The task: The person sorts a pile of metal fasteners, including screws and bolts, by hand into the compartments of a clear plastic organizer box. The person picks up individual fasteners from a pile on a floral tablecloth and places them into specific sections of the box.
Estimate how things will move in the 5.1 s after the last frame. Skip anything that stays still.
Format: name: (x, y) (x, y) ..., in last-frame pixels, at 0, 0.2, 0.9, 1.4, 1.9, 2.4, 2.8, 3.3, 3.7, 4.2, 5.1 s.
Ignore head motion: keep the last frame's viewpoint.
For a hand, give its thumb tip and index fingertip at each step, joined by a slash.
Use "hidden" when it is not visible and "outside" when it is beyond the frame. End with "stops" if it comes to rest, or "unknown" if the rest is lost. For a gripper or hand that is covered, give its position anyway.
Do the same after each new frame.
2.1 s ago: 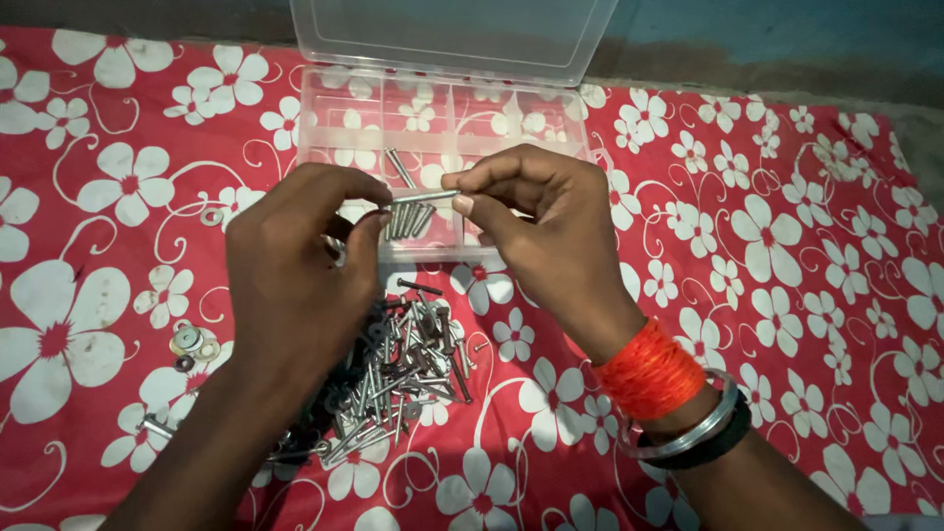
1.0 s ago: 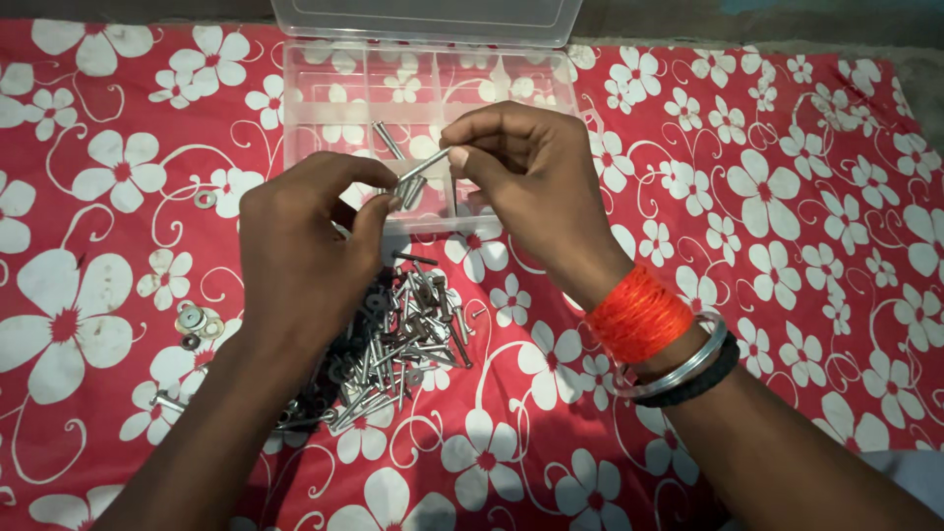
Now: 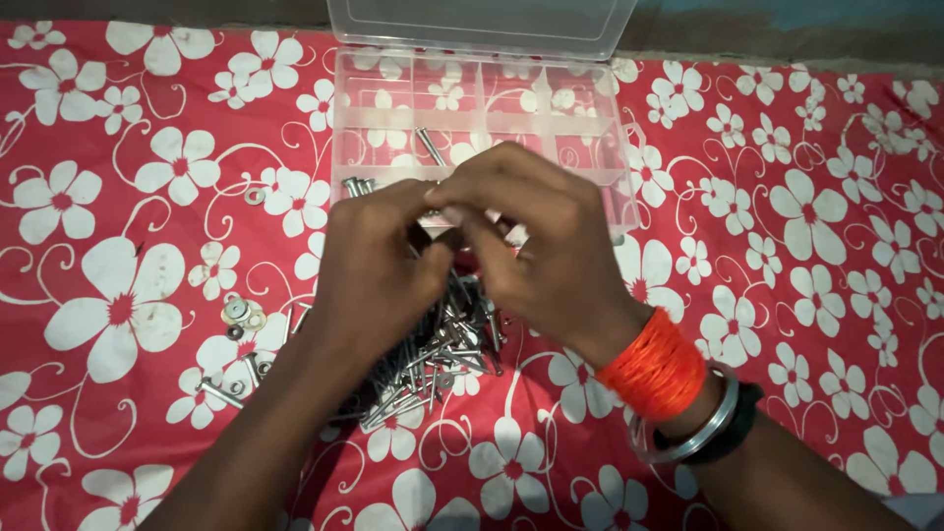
long silver bolt: (480, 207) (482, 212) (435, 199) (431, 197) (434, 228) (459, 212) (485, 200) (475, 195) (470, 191) (465, 205) hidden
left hand: (447, 241)/(458, 197) (478, 251)/(475, 221) (442, 195)/(425, 217) (443, 200)/(419, 200) (457, 217)/(444, 202) (469, 221)/(450, 202) (458, 228)/(471, 203) (465, 244)/(449, 174) (465, 247)/(459, 167) (482, 250)/(462, 188) (440, 212)/(454, 190)
right hand: (462, 207)/(432, 192) (489, 181)/(478, 167) (470, 242)/(462, 238) (474, 231)/(459, 214) (457, 212)/(455, 199) (492, 192)/(486, 188) (515, 190)/(500, 179) (472, 215)/(469, 168) (466, 218)/(483, 140) (484, 203)/(463, 166) (464, 200)/(454, 208)

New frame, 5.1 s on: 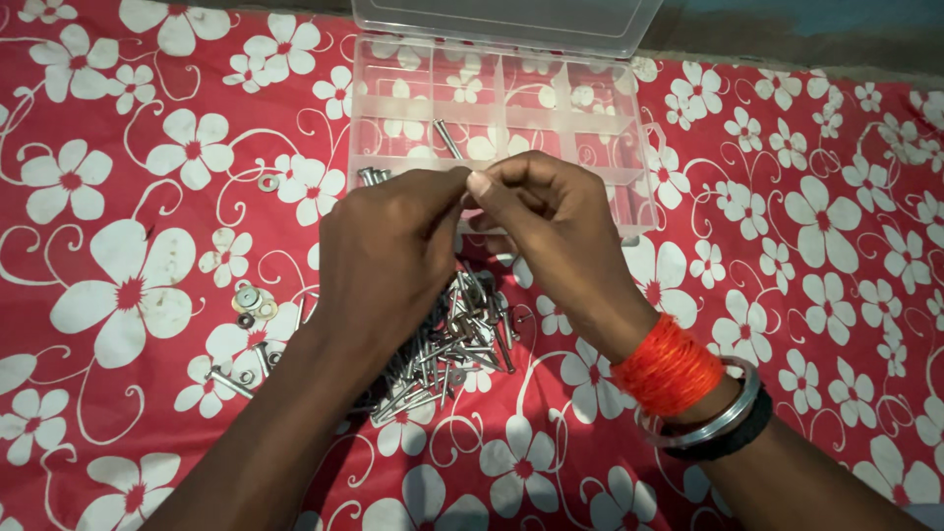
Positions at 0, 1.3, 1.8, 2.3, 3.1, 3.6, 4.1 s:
long silver bolt: hidden (481, 154) (477, 169) (487, 170) (507, 158) (495, 170) (467, 192)
left hand: (459, 193)/(474, 172) (451, 164)/(444, 150) (447, 178)/(445, 155) (443, 189)/(455, 165) (474, 228)/(476, 207) (476, 220)/(462, 197) (471, 195)/(447, 191)
right hand: (483, 183)/(471, 191) (527, 158)/(512, 164) (512, 169)/(498, 168) (526, 165)/(513, 157) (496, 176)/(497, 139) (506, 179)/(489, 172) (482, 202)/(469, 195)

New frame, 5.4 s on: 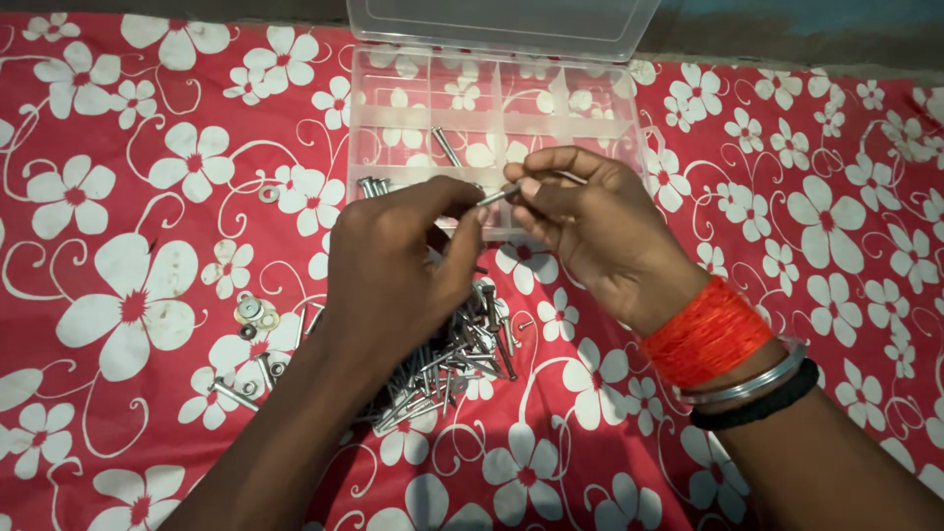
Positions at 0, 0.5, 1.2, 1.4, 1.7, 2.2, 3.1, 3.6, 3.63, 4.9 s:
long silver bolt: (499, 195) (481, 188) (464, 183) (469, 182) (505, 207) (500, 181) (476, 190) (454, 228) (456, 232) (476, 190)
left hand: (476, 213)/(475, 195) (457, 207)/(455, 203) (442, 176)/(437, 170) (441, 179)/(432, 175) (500, 238)/(487, 233) (502, 252)/(489, 231) (469, 226)/(469, 194) (454, 226)/(457, 202) (454, 227)/(456, 201) (466, 205)/(460, 157)
right hand: (532, 184)/(528, 167) (510, 176)/(516, 160) (483, 210)/(482, 194) (501, 196)/(502, 183) (523, 178)/(569, 111) (501, 198)/(520, 156) (482, 201)/(489, 170) (482, 227)/(456, 209) (480, 230)/(457, 210) (497, 215)/(487, 200)

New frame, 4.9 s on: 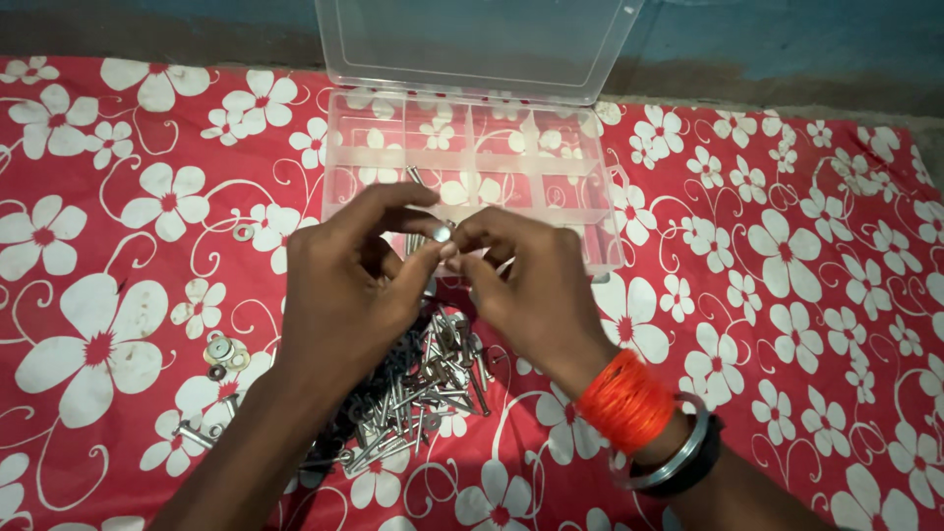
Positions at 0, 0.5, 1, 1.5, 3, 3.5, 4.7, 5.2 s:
long silver bolt: (443, 235) (455, 237) (431, 238) (454, 243) (460, 222) (419, 194) hidden hidden
left hand: (432, 250)/(426, 205) (445, 255)/(440, 220) (421, 248)/(414, 218) (464, 283)/(448, 289) (422, 230)/(442, 251) (324, 162)/(318, 160) (336, 186)/(292, 139) (341, 183)/(320, 157)
right hand: (464, 258)/(455, 243) (449, 275)/(437, 222) (451, 232)/(426, 227) (452, 236)/(444, 242) (489, 227)/(480, 198) (419, 188)/(423, 177) (385, 221)/(380, 209) (381, 222)/(383, 207)

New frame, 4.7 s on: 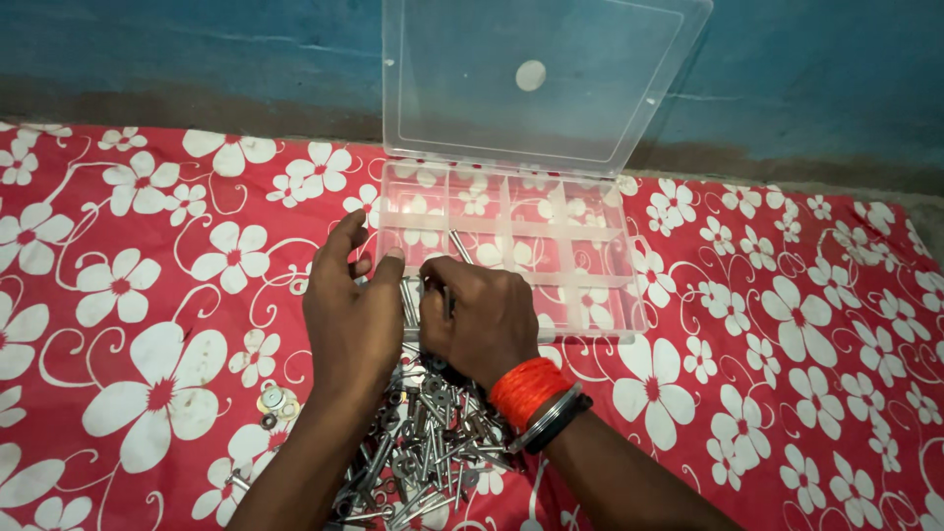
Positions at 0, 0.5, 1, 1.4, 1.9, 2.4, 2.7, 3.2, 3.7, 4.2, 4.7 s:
left hand: (391, 258)/(355, 217) (396, 255)/(377, 231) (424, 263)/(407, 264) (411, 246)/(399, 258) (305, 215)/(370, 248) (312, 216)/(359, 242) (307, 216)/(362, 244) (312, 220)/(365, 248) (330, 219)/(369, 244) (370, 234)/(383, 262) (375, 233)/(383, 256)
right hand: (432, 288)/(427, 277) (428, 288)/(430, 276) (426, 289)/(436, 288) (423, 302)/(424, 298) (423, 303)/(426, 299) (405, 342)/(392, 312) (405, 352)/(397, 306) (406, 355)/(399, 298) (403, 349)/(399, 302) (401, 341)/(401, 284) (404, 284)/(411, 266)

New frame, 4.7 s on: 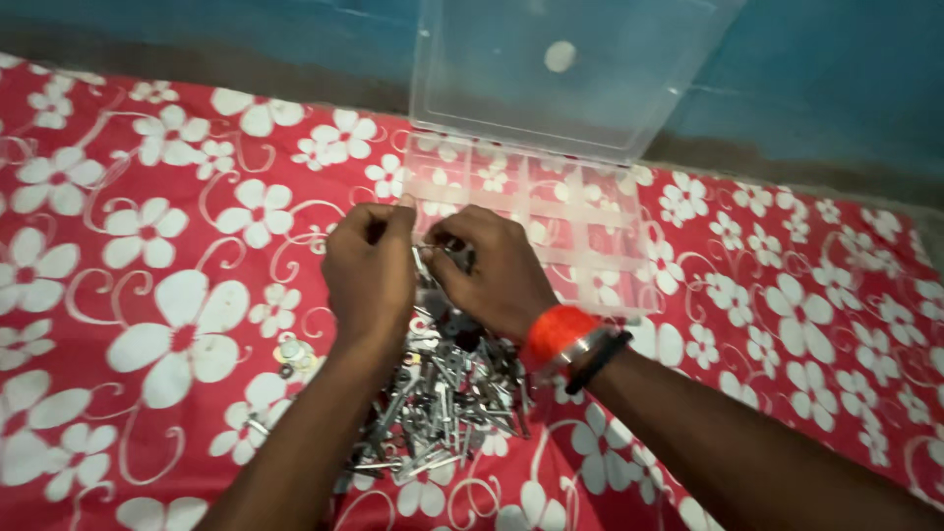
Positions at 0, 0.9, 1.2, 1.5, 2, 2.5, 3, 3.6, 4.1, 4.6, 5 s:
long silver bolt: hidden hidden hidden (399, 434) (512, 367) (549, 286) (527, 270) (524, 266) (524, 267) (523, 277) (525, 275)
left hand: (404, 203)/(409, 228) (389, 198)/(403, 215) (390, 204)/(403, 220) (390, 202)/(404, 218) (415, 204)/(423, 222) (460, 234)/(441, 217) (501, 291)/(502, 263) (500, 281)/(500, 263) (497, 279)/(500, 261) (497, 292)/(504, 252) (524, 328)/(533, 246)
right hand: (429, 256)/(435, 240) (430, 286)/(421, 273) (422, 388)/(425, 371) (422, 424)/(398, 414) (540, 365)/(525, 359) (583, 277)/(569, 274) (561, 266)/(542, 260) (557, 259)/(538, 248) (552, 269)/(537, 257) (541, 270)/(540, 260) (530, 286)/(538, 260)

